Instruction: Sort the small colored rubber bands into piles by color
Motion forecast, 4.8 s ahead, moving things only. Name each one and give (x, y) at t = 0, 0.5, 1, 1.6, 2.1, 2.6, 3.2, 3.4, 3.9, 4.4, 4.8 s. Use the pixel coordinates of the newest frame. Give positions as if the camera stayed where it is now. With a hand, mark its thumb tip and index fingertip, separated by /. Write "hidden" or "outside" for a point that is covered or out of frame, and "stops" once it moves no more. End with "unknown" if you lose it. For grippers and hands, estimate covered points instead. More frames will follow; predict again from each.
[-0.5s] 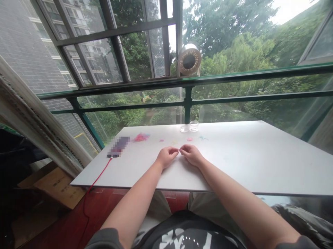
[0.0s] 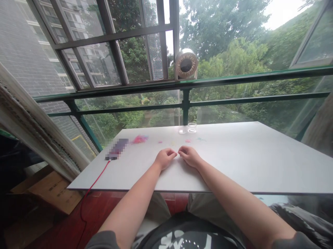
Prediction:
small bunch of colored rubber bands: (176, 154) (176, 153) (176, 154) (169, 149) (174, 153) (174, 153) (177, 155) (176, 155) (176, 154) (175, 154) hidden
left hand: (177, 154)/(176, 156) (177, 154)/(176, 155) (177, 155)/(176, 155) (170, 148)/(169, 149) (174, 152)/(172, 153) (175, 154)/(174, 154) (178, 157)/(176, 157) (177, 156)/(175, 157) stops
right hand: (180, 153)/(180, 155) (180, 152)/(181, 156) (180, 152)/(181, 156) (185, 146)/(185, 151) (183, 149)/(183, 152) (182, 151)/(180, 150) (180, 155)/(179, 156) (181, 155)/(180, 156) (181, 153)/(181, 153) (183, 151)/(182, 153) (193, 141)/(191, 142)

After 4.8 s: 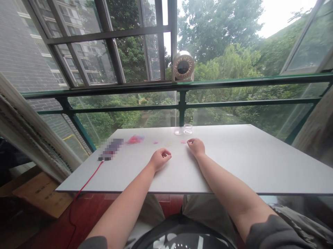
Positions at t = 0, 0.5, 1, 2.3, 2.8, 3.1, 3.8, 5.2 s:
small bunch of colored rubber bands: hidden hidden hidden (163, 149) (175, 152) (176, 152) (175, 151) hidden
left hand: (171, 156)/(170, 156) (171, 157)/(170, 156) (158, 148)/(157, 148) (162, 151)/(164, 151) (175, 154)/(175, 154) (175, 154)/(175, 154) (174, 153)/(174, 152) (171, 152)/(162, 144)
right hand: (188, 142)/(187, 143) (189, 140)/(187, 141) (191, 145)/(189, 148) (177, 155)/(179, 159) (176, 154)/(177, 156) stops

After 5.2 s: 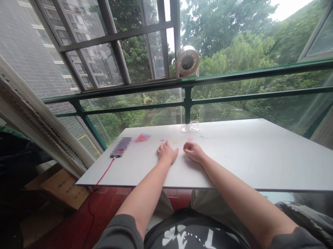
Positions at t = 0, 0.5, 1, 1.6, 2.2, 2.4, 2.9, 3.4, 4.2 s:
left hand: (178, 149)/(168, 141) (177, 148)/(168, 141) (178, 150)/(174, 140) (181, 153)/(181, 150) (180, 152)/(180, 152) (179, 151)/(179, 151) (180, 153)/(180, 153) (175, 146)/(176, 147) (180, 152)/(180, 153)

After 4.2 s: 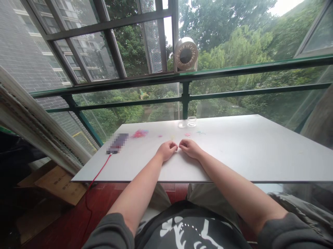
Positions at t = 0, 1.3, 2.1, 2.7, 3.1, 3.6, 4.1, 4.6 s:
small bunch of colored rubber bands: (177, 147) (178, 148) (177, 148) (177, 148) (177, 148) (177, 148) (170, 140) (170, 135)
left hand: (177, 148)/(177, 149) (178, 149)/(176, 150) (177, 149)/(177, 150) (177, 148)/(177, 149) (177, 148)/(176, 149) (177, 148)/(176, 149) (170, 140)/(170, 141) (171, 137)/(171, 136)
right hand: (181, 147)/(180, 148) (182, 147)/(181, 147) (186, 139)/(187, 142) (183, 143)/(184, 144) (187, 137)/(189, 140) (182, 144)/(183, 146) stops

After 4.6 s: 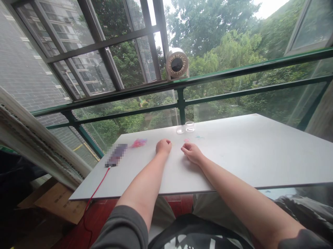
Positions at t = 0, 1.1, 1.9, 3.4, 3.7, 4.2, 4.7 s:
left hand: (170, 144)/(170, 143) (164, 138)/(168, 135) (168, 149)/(174, 144) (159, 143)/(164, 139) (164, 152)/(168, 151) (167, 149)/(172, 149) (146, 142)/(148, 137)

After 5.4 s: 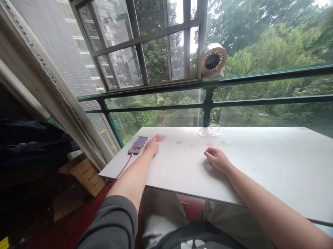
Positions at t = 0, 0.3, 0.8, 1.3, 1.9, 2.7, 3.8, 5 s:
small bunch of pink rubber bands: hidden hidden (153, 144) (155, 144) (156, 146) (168, 148) (200, 154) (200, 154)
left hand: (157, 145)/(157, 140) (155, 145)/(154, 140) (153, 147)/(154, 143) (154, 147)/(155, 145) (155, 147)/(156, 146) (168, 148)/(168, 147) (199, 155)/(199, 154) (198, 154)/(198, 154)

